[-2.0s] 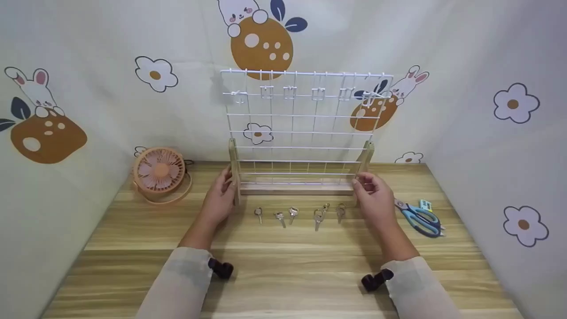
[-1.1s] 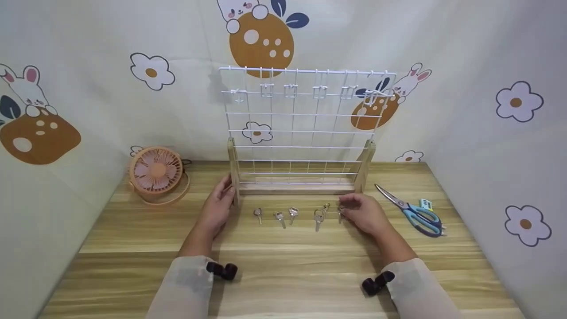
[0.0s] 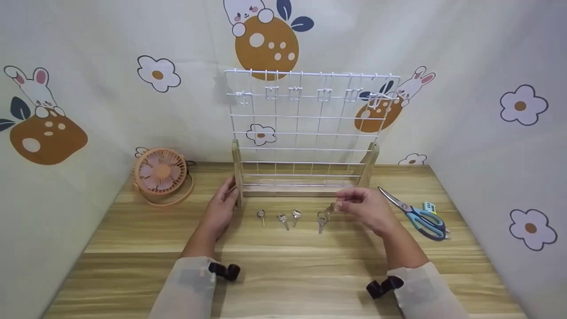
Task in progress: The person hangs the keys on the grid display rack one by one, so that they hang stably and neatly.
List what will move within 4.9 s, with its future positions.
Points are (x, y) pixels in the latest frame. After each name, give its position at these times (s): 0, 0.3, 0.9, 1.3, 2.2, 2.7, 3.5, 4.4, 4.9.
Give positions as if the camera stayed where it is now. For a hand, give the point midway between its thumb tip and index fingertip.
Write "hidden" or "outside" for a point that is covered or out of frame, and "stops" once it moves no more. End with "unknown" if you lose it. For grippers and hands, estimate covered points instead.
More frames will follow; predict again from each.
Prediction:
metal key with ring: (332, 207) (315, 193) (261, 138) (235, 105) (246, 106) stops
small metal key with ring: (329, 212) (329, 212) (329, 212) (329, 212) (329, 212) (329, 212) (329, 210) (328, 193) (306, 166)
right hand: (333, 204) (318, 190) (264, 127) (236, 94) (300, 159) (332, 190) (328, 210) (327, 193) (305, 162)

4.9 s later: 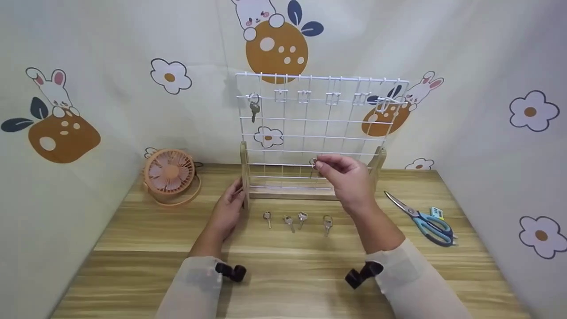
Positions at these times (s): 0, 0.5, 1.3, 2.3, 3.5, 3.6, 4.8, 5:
small metal key with ring: (313, 168) (287, 120) (279, 107) (279, 101) stops
long metal key with ring: (327, 226) (327, 226) (327, 226) (327, 226) (326, 227) (326, 228) (315, 197) (316, 172)
right hand: (313, 165) (288, 113) (280, 100) (326, 192) (320, 222) (320, 222) (315, 188) (316, 162)

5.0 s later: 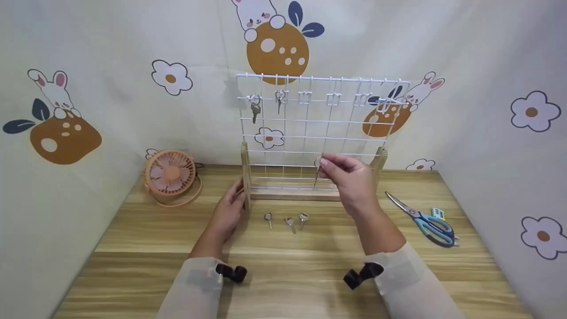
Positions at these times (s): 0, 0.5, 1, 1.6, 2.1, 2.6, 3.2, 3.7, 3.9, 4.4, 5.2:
long metal key with ring: (317, 173) (301, 116) (304, 110) stops
metal key with ring: (303, 220) (303, 220) (303, 220) (303, 220) (303, 220) (302, 220) (303, 224) (302, 224) (307, 211) (323, 185) (341, 110)
right hand: (317, 163) (307, 102) (306, 100) (304, 164) (303, 199) (297, 215) (298, 219) (299, 214) (304, 204) (322, 176) (343, 96)

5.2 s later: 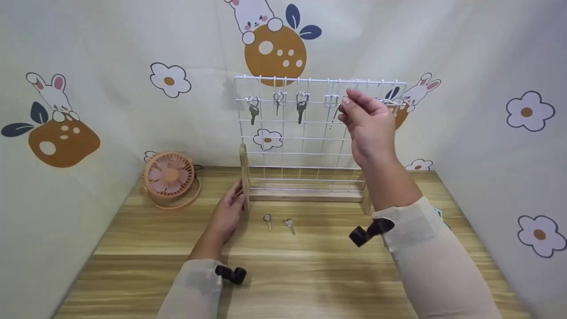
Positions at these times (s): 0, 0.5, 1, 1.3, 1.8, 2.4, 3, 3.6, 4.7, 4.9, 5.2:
metal key with ring: (290, 225) (290, 225) (290, 225) (290, 225) (290, 225) (289, 224) (289, 225) (307, 187) (359, 111) stops
right hand: (341, 98) (336, 100) (314, 148) (297, 179) (287, 202) (283, 216) (280, 217) (306, 181) (364, 100) stops

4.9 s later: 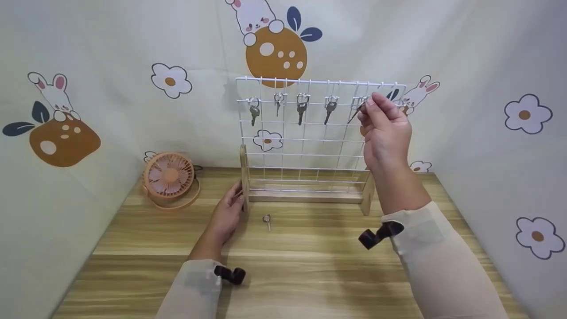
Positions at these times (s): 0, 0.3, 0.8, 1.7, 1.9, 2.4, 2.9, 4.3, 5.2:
metal key with ring: (268, 221) (268, 221) (268, 221) (268, 221) (268, 221) (268, 221) (269, 224) (379, 148) (393, 122)
right hand: (365, 100) (363, 102) (339, 135) (269, 196) (268, 206) (263, 220) (263, 220) (378, 133) (395, 111)

